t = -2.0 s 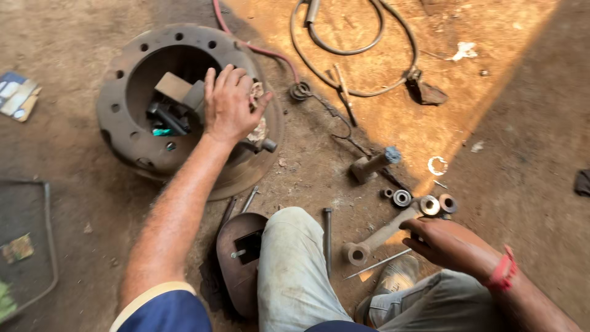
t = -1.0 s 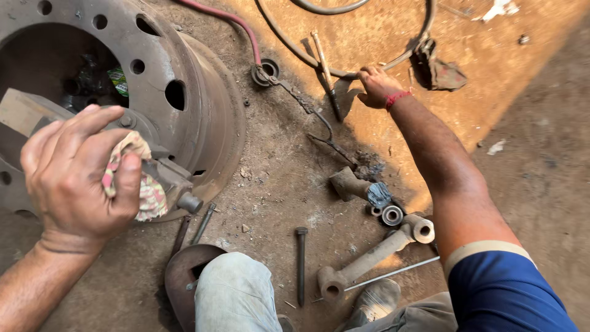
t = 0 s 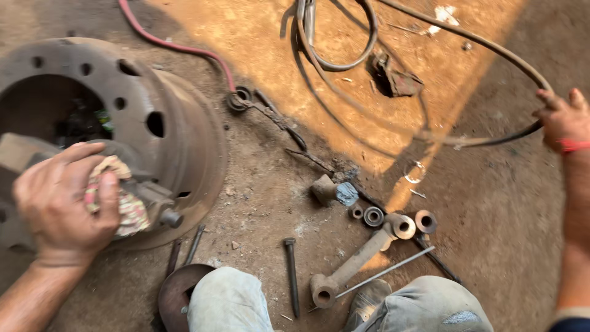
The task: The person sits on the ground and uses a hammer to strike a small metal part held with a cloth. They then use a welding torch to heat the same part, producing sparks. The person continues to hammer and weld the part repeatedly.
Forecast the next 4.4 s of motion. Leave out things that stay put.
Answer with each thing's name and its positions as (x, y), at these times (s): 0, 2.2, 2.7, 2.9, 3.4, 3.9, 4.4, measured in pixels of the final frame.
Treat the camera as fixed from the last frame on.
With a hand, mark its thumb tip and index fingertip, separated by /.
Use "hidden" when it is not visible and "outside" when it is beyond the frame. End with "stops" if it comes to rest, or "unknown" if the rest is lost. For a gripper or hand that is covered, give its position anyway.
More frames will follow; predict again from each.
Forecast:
patterned cloth rag: (118, 196) (114, 174) (120, 167) (122, 165) (127, 159) (111, 163) (111, 164)
welding electrode holder: hidden hidden hidden hidden outside (418, 211) (385, 209)
thick grey welding cable: (539, 115) (495, 164) (477, 198) (493, 266) (490, 303) (517, 312) (515, 301)
left hand: (108, 177)/(101, 176) (95, 159)/(102, 157) unknown
right hand: (541, 109)/(535, 108) (488, 184)/(511, 174) outside outside outside (414, 239)/(436, 215) (386, 236)/(397, 219)

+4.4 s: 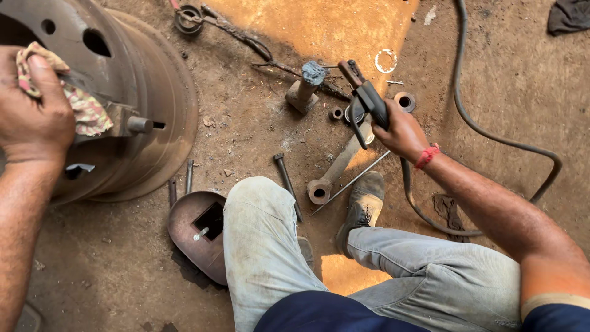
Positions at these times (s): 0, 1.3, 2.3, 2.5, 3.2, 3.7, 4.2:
patterned cloth rag: (70, 94) (83, 91) (84, 90) (240, 129) (302, 108) stops
welding electrode holder: (365, 99) (428, 123) (410, 116) (408, 114) (398, 117) (402, 118) (411, 116)
thick grey welding cable: (493, 137) (497, 140) (502, 143) (503, 143) (517, 132) (512, 125) (511, 124)
left hand: (32, 75)/(51, 80) (46, 77)/(47, 76) (46, 87)/(59, 76) (212, 88)/(230, 91) (297, 108)/(273, 87) (309, 114)/(288, 103) (301, 119)/(288, 99)
right hand: (371, 124)/(379, 106) (417, 182)/(450, 106) (400, 175)/(428, 100) (399, 175)/(427, 99) (389, 181)/(417, 104) (393, 180)/(421, 102) (402, 177)/(433, 100)

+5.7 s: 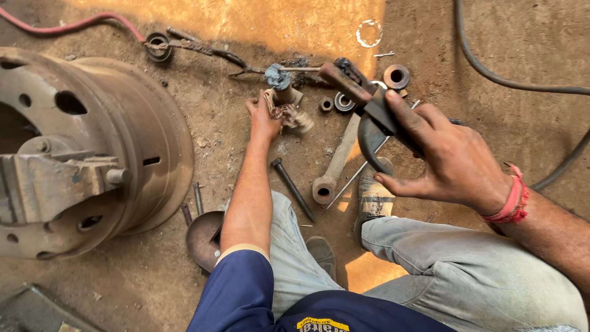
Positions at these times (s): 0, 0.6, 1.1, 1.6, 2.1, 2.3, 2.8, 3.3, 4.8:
patterned cloth rag: (289, 114) (290, 133) (337, 136) (367, 160) (369, 157) (378, 165) (331, 154) (287, 109) (295, 102)
welding electrode holder: (378, 111) (376, 111) (378, 112) (385, 113) (381, 116) (383, 113) (384, 106) (382, 107) (407, 101)
thick grey welding cable: (512, 84) (501, 89) (512, 99) (497, 104) (514, 107) (515, 104) (507, 97) (509, 96) (490, 88)
left hand: (284, 118)/(260, 91) (296, 128)/(288, 121) (340, 151)/(352, 113) (362, 146)/(385, 129) (357, 148)/(367, 128) (371, 158)/(395, 155) (314, 157)/(328, 135) (268, 118)/(258, 92) (304, 112)/(268, 86)
right hand: (381, 183)/(394, 89) (381, 184)/(394, 90) (379, 183)/(395, 87) (383, 176)/(397, 79) (379, 177)/(394, 83) (381, 175)/(398, 81) (382, 173)/(401, 75) (380, 173)/(399, 76) (397, 169)/(426, 64)

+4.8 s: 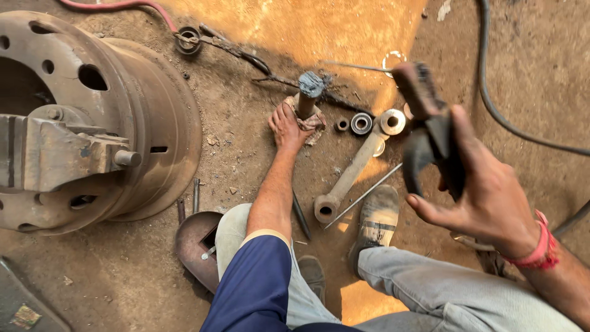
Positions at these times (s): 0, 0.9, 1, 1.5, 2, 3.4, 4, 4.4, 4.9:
patterned cloth rag: (309, 118) (310, 121) (310, 121) (311, 118) (311, 120) (302, 133) (264, 114) (281, 92) (281, 85)
welding electrode holder: (433, 134) (444, 135) (420, 140) (422, 129) (433, 119) (425, 99) (454, 107) (467, 112) (474, 119)
thick grey welding cable: (521, 135) (524, 130) (526, 129) (527, 126) (529, 124) (538, 133) (532, 128) (529, 124) (537, 123)
metal link arm with welded end: (307, 99) (309, 95) (309, 95) (311, 89) (312, 87) (310, 72) (289, 85) (289, 88) (284, 90)
left hand: (316, 129)/(285, 98) (315, 131)/(286, 99) (315, 131)/(285, 99) (320, 130)/(283, 105) (319, 129)/(282, 106) (299, 131)/(276, 114) (257, 105)/(259, 112) (283, 64)/(287, 72) (299, 70)/(278, 80)
right hand: (411, 200)/(461, 100) (418, 199)/(467, 98) (408, 204)/(448, 110) (404, 194)/(443, 98) (411, 177)/(453, 82) (401, 153)/(455, 80) (426, 150)/(487, 84) (437, 158)/(497, 92) (444, 162)/(504, 95)

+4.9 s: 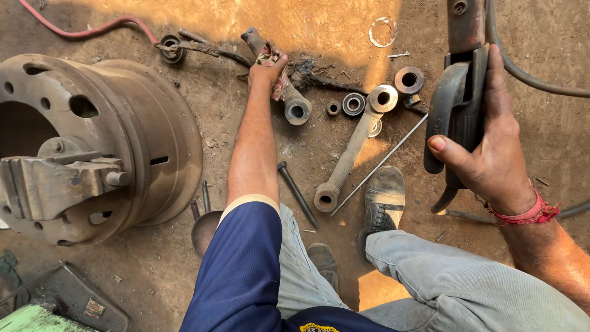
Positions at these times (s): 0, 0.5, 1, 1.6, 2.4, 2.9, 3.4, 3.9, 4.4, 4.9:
patterned cloth rag: (273, 74) (259, 61) (287, 106) (269, 89) (280, 82) (280, 88) (283, 87) stops
welding electrode holder: (460, 88) (470, 88) (430, 91) (427, 94) (391, 86) (377, 95) (358, 99) (363, 101) (368, 100) (369, 105)
thick grey welding cable: (535, 84) (560, 93) (534, 99) (526, 96) (528, 86) (525, 86) (525, 87) (521, 87) (523, 90) (523, 92)
metal link arm with welded end: (277, 78) (273, 86) (284, 102) (259, 85) (269, 75) (266, 77) (270, 74) stops
left hand: (288, 55)/(271, 68) (276, 66)/(260, 76) (297, 107)/(281, 95) (273, 85)/(253, 81) (287, 78)/(263, 69) (285, 81)/(264, 73) (290, 82)/(267, 73) stops
right hand: (429, 141)/(497, 54) (436, 147)/(511, 52) (402, 149)/(466, 55) (399, 147)/(463, 59) (372, 131)/(418, 55) (363, 137)/(397, 67) (349, 140)/(377, 73) (351, 140)/(380, 75) (355, 143)/(385, 77) (358, 147)/(387, 80)

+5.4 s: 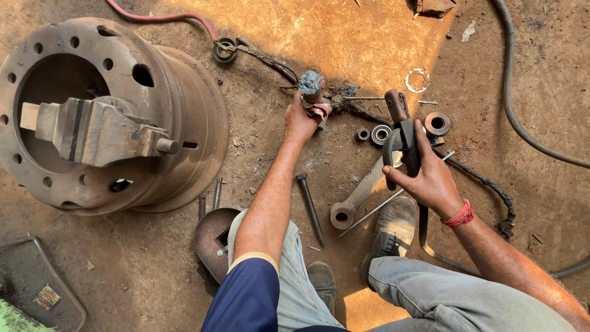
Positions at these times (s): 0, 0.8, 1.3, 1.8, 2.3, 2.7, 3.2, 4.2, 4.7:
welding electrode holder: (402, 136) (396, 141) (402, 142) (409, 142) (408, 146) (404, 145) (402, 143) (398, 146) (425, 126)
thick grey welding cable: (537, 145) (538, 144) (535, 143) (532, 145) (546, 155) (545, 155) (551, 158) (547, 156) (544, 155)
left hand: (330, 111)/(307, 91) (323, 109)/(303, 87) (326, 109)/(306, 86) (329, 106)/(308, 81) (321, 106)/(309, 78) (325, 109)/(307, 85) (330, 102)/(306, 81) (332, 110)/(305, 80) (331, 110)/(305, 85)
right hand: (385, 172)/(421, 121) (380, 176)/(414, 122) (386, 177)/(421, 124) (396, 176)/(431, 125) (396, 178)/(430, 126) (389, 176)/(422, 123) (388, 178)/(422, 125) (382, 181)/(416, 127) (406, 166)/(449, 105)

